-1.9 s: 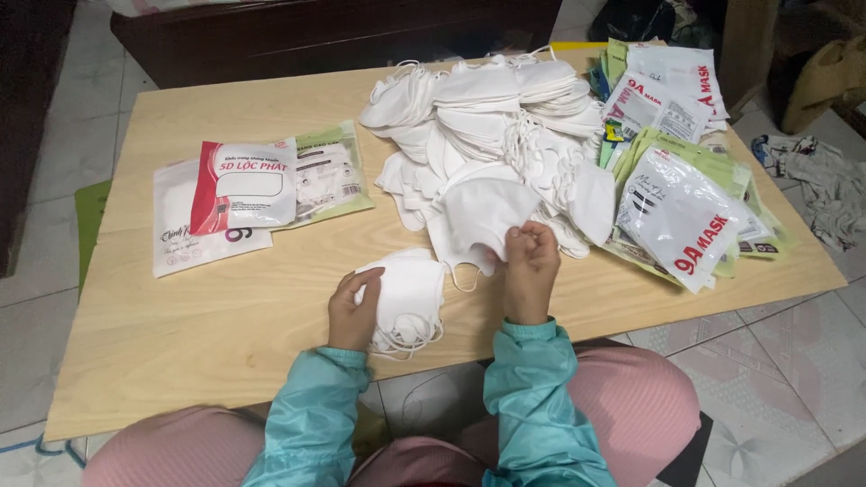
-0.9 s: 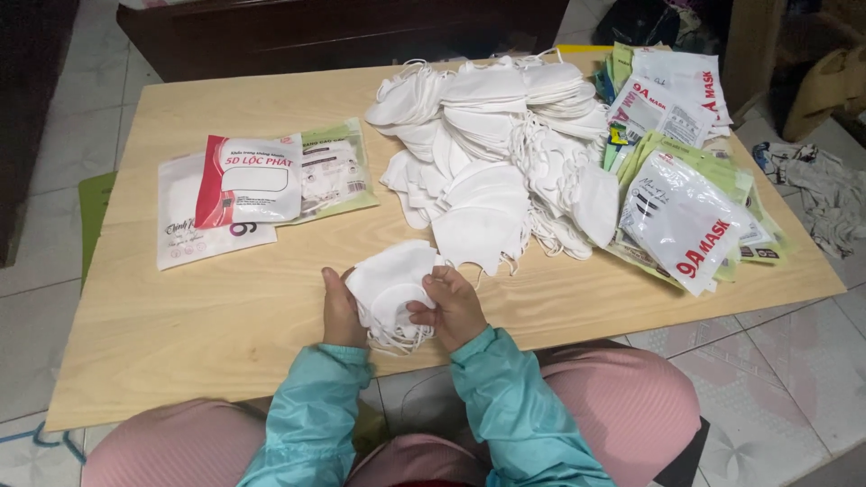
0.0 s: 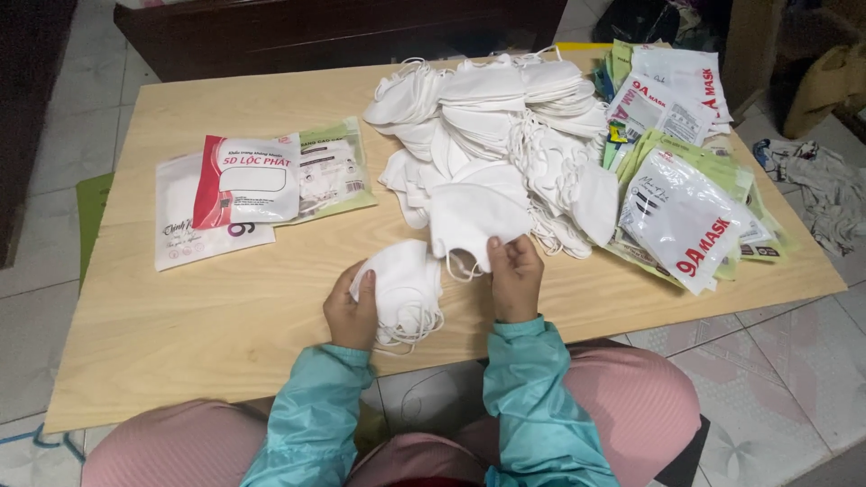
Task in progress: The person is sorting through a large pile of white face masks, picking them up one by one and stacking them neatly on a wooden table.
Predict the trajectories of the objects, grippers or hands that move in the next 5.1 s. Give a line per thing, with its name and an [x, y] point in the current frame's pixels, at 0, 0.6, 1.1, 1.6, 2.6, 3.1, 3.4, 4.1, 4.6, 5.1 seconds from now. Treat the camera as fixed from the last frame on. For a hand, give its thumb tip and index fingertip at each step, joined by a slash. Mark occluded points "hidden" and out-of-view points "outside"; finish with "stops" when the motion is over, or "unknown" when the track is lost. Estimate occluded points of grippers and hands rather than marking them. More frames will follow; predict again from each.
stack of white face masks: [401, 287] [398, 287] [401, 288] [402, 295] [388, 279] [393, 282] [382, 283] [385, 282] [396, 285] [397, 284]
white face mask: [476, 218] [396, 274] [400, 274] hidden hidden hidden hidden hidden hidden hidden
white face mask: hidden [486, 218] [482, 223] [400, 261] hidden hidden hidden hidden hidden hidden
white face mask: hidden hidden hidden hidden [472, 244] [479, 243] [443, 257] [444, 251] [397, 273] [397, 275]
left hand: [370, 274]/[369, 265] [373, 276]/[342, 240] [376, 278]/[383, 267] [372, 277]/[376, 268] [371, 274]/[363, 269] [373, 282]/[379, 269] [369, 272]/[375, 264] [360, 274]/[369, 268] [379, 275]/[349, 240] [376, 280]/[382, 268]
right hand: [496, 241]/[496, 236] [469, 247]/[481, 237] [505, 239]/[512, 240] [427, 271]/[429, 270] [474, 261]/[503, 226] [488, 244]/[508, 227] [459, 250]/[485, 219] [480, 247]/[475, 238] [428, 265]/[426, 254] [489, 255]/[517, 232]

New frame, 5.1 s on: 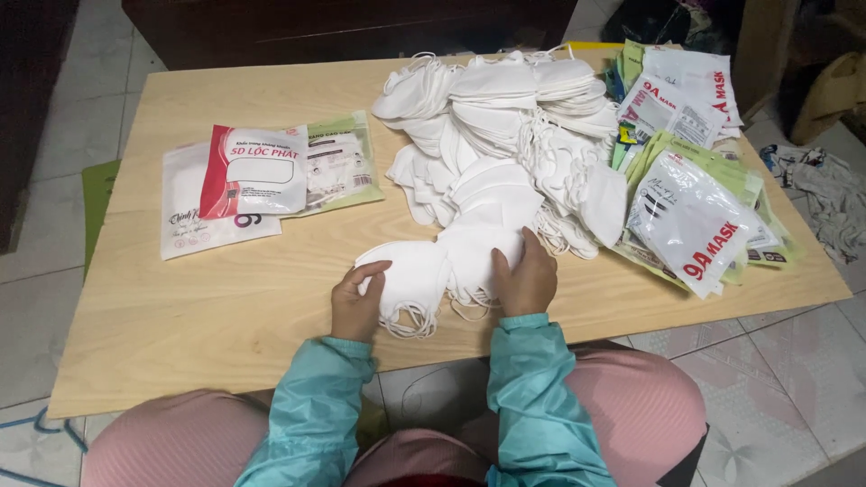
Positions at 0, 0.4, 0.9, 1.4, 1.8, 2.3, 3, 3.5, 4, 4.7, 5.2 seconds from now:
white face mask: [480, 253] [485, 240] [399, 275] [399, 272] [399, 271] [397, 270] hidden hidden hidden hidden hidden
white face mask: hidden hidden [485, 244] [473, 256] [478, 253] [485, 237] [404, 284] [403, 277] [403, 277] hidden hidden
white face mask: hidden hidden hidden hidden hidden hidden [492, 253] [480, 257] [484, 253] [405, 280] [405, 280]
left hand: [382, 275]/[389, 263] [379, 275]/[385, 261] [382, 272]/[379, 266] [379, 272]/[341, 234] [380, 274]/[388, 262] [375, 267]/[384, 260] [354, 261]/[381, 260] [378, 271]/[378, 260] [380, 272]/[387, 260] [383, 271]/[380, 260] [384, 274]/[387, 263]
right hand: [496, 253]/[525, 231] [534, 236]/[539, 233] [443, 260]/[446, 249] [491, 257]/[513, 240] [510, 252]/[522, 247] [541, 237]/[540, 234] [445, 259]/[445, 260] [507, 254]/[534, 237] [529, 242]/[531, 240] [495, 245]/[509, 235] [519, 239]/[524, 235]

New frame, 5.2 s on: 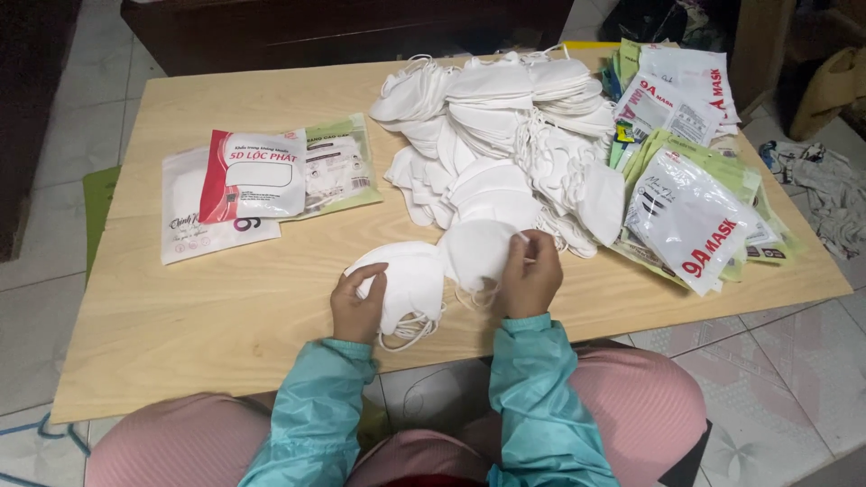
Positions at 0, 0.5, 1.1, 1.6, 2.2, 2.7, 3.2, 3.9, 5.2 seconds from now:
white face mask: [480, 250] [404, 279] [403, 275] hidden hidden hidden hidden hidden hidden
white face mask: hidden [487, 231] [475, 244] [418, 259] [411, 271] hidden hidden hidden hidden
white face mask: hidden hidden hidden [500, 218] [498, 219] [443, 237] [412, 272] [413, 273] hidden
white face mask: hidden hidden hidden hidden hidden [492, 203] [492, 203] [485, 209] [410, 271]
left hand: [382, 276]/[385, 265] [385, 270]/[384, 267] [385, 274]/[387, 258] [377, 268]/[389, 267] [381, 274]/[377, 285] [378, 268]/[385, 278] [379, 273]/[383, 281] [385, 272]/[382, 282] [386, 273]/[382, 272]
right hand: [517, 238]/[521, 235] [441, 257]/[445, 252] [488, 243]/[500, 238] [444, 251]/[449, 246] [482, 252]/[491, 235] [439, 263]/[440, 253] [456, 252]/[461, 244] [480, 244]/[477, 239] [492, 245]/[488, 237]

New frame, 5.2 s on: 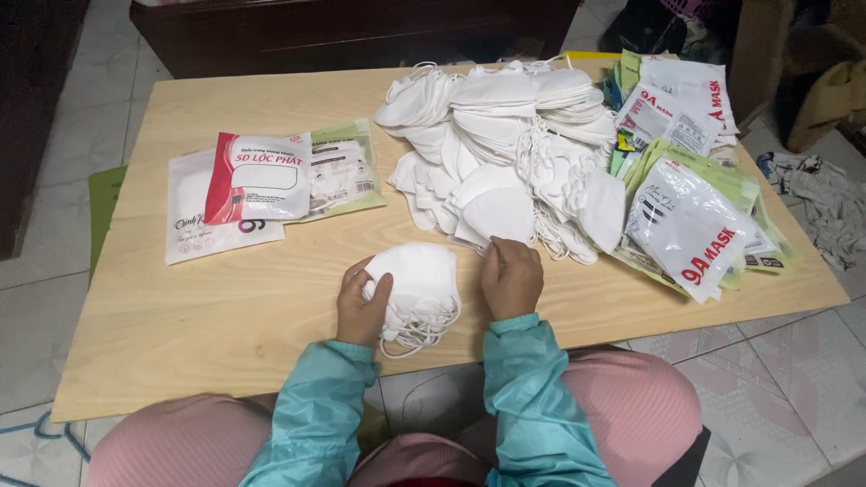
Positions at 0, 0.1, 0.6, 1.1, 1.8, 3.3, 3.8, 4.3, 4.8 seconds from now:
white face mask: [497, 216] [493, 221] [411, 271] [414, 274] hidden hidden hidden hidden hidden
white face mask: hidden hidden [494, 217] [495, 217] [426, 259] hidden hidden hidden hidden
white face mask: hidden hidden hidden hidden [490, 230] [409, 265] [406, 264] hidden hidden
white face mask: hidden hidden hidden hidden hidden [492, 199] [492, 200] [492, 201] [410, 266]
left hand: [389, 275]/[384, 274] [391, 274]/[380, 264] [387, 270]/[389, 267] [382, 273]/[385, 282] [383, 273]/[393, 266] [355, 269]/[374, 263] [372, 271]/[373, 260] [391, 277]/[391, 279] [383, 275]/[382, 266]
right hand: [494, 248]/[490, 240] [483, 249]/[482, 243] [402, 297]/[398, 293] [469, 263]/[473, 241] [414, 293]/[409, 272] [378, 320]/[393, 285] [475, 252]/[475, 231] [468, 252]/[484, 226] [385, 332]/[395, 306]

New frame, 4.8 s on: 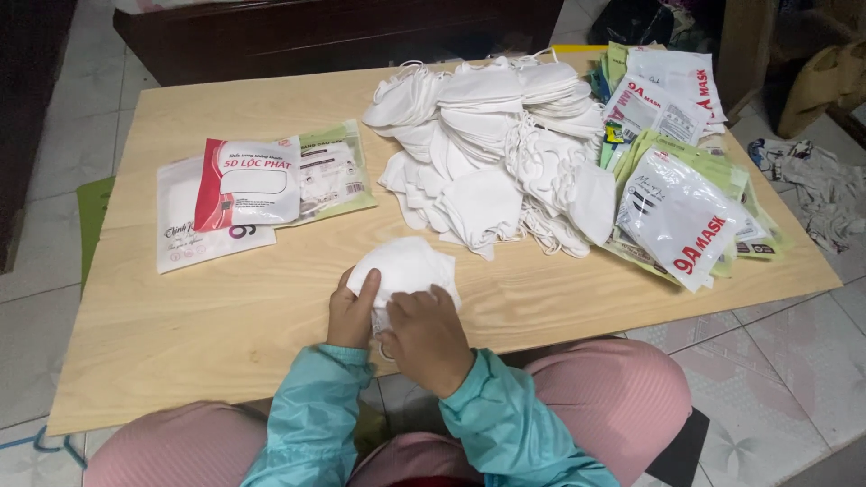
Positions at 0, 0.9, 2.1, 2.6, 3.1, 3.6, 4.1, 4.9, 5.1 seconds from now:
stack of white face masks: [402, 284] [390, 283] [400, 300] [394, 296] [408, 296] [402, 291] [377, 279] [361, 283] [358, 277]
white face mask: hidden [462, 202] [395, 281] [388, 280] [400, 276] hidden hidden hidden hidden
white face mask: hidden hidden [484, 202] [484, 202] [481, 205] [471, 215] [367, 260] hidden hidden
small bunch of white face masks: hidden hidden hidden hidden hidden hidden hidden [431, 312] [499, 254]
left hand: [377, 277]/[376, 269] [364, 283]/[362, 271] [337, 283]/[354, 258] [365, 280]/[369, 264] [381, 286]/[370, 265] [374, 285]/[365, 269] [328, 282]/[336, 269] [337, 291]/[349, 270] [338, 290]/[350, 270]
right hand: [380, 335]/[390, 308] [467, 238]/[469, 228] [425, 283]/[442, 244] [421, 282]/[429, 262] [471, 239]/[478, 220] [462, 249]/[466, 242] [431, 264]/[442, 241] [412, 305]/[427, 253] [480, 252]/[517, 210]

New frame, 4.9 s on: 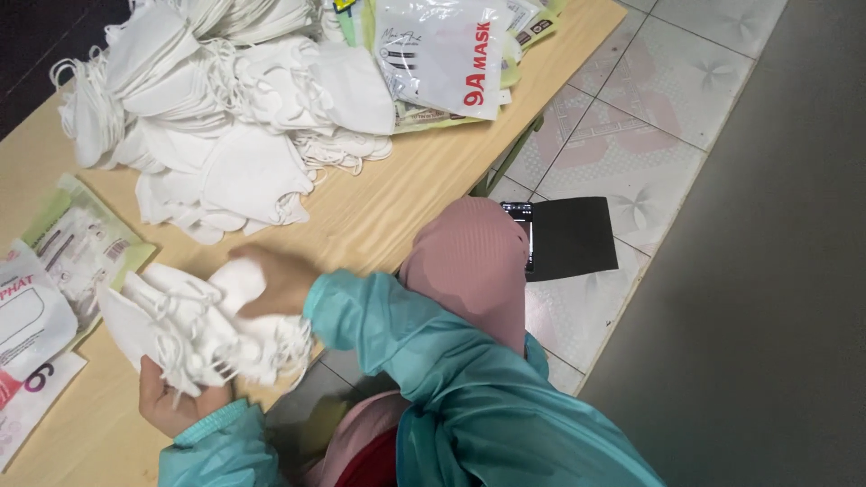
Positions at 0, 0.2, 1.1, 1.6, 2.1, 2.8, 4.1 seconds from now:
stack of white face masks: [176, 331] [174, 326] [237, 312] [236, 313] [236, 308] [240, 316] [243, 315]
small bunch of white face masks: [254, 314] [269, 216] [270, 208] stops
white face mask: hidden hidden [291, 183] [280, 196] [236, 303] [243, 303] hidden
white face mask: hidden hidden hidden hidden [286, 198] [288, 195] [229, 313]
left hand: [149, 359]/[159, 327] [153, 357]/[163, 325] [220, 327]/[208, 315] [220, 328]/[210, 316] [211, 327]/[218, 321] [215, 329]/[208, 316] [204, 329]/[169, 317]
right hand: [250, 312]/[235, 251] [285, 214]/[279, 150] [291, 221]/[293, 211] [269, 222]/[279, 217] [221, 351]/[212, 337] [300, 231]/[296, 221] [283, 266]/[267, 233]

